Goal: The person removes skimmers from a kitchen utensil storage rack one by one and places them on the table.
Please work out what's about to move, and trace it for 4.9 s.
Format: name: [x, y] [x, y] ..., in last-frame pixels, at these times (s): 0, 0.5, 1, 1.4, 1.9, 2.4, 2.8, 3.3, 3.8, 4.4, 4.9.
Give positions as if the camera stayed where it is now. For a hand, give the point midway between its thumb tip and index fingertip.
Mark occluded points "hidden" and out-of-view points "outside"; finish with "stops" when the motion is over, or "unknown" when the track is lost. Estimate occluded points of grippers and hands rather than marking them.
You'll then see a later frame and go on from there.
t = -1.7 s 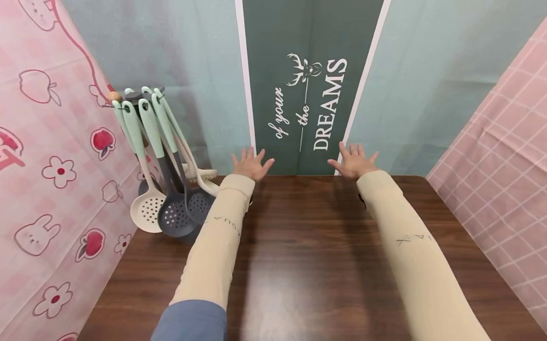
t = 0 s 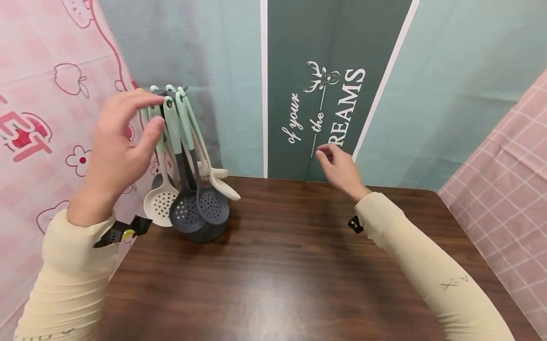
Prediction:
left hand: [165, 105] [134, 85] [139, 90] stops
right hand: [323, 150] [282, 161] [256, 164] [238, 168] [215, 164] [204, 165] [202, 168] [203, 167] stops

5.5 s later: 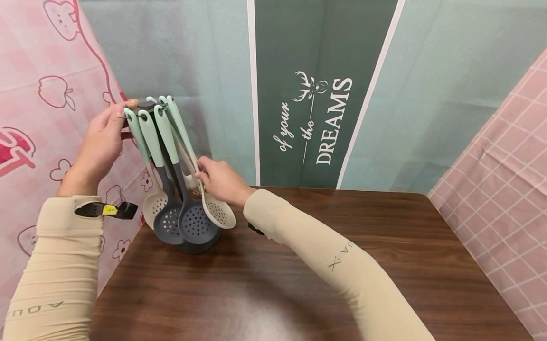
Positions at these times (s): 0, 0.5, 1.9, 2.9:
cream slotted spoon with mint handle: [196, 166] [198, 164] [211, 159] [252, 142]
right hand: [197, 174] [202, 173] [216, 169] [256, 153]

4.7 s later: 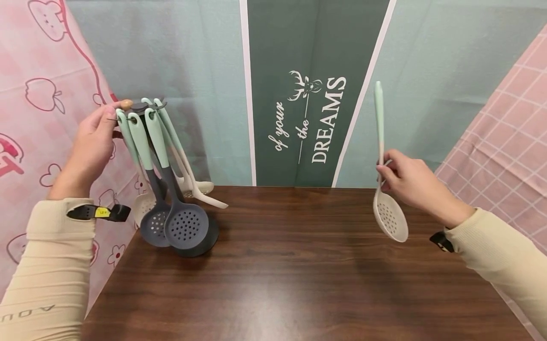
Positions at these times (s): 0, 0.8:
cream slotted spoon with mint handle: [381, 161] [427, 187]
right hand: [385, 168] [434, 191]

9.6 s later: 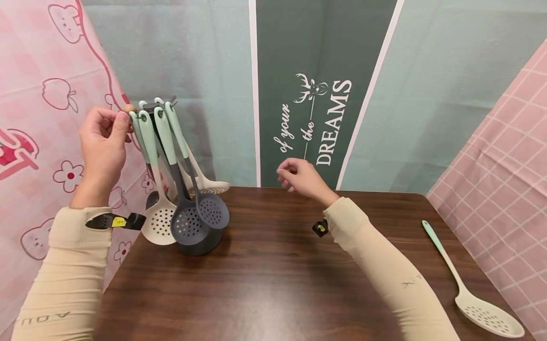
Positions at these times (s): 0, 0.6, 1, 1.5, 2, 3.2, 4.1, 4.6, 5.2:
small dark gray slotted spoon with mint handle: [189, 166] [189, 166] [189, 166] [198, 164] [200, 165] [208, 161] [221, 155] [236, 146] [256, 139]
right hand: [282, 173] [233, 170] [210, 167] [188, 157] [186, 163] [195, 159] [210, 152] [227, 145] [244, 140]

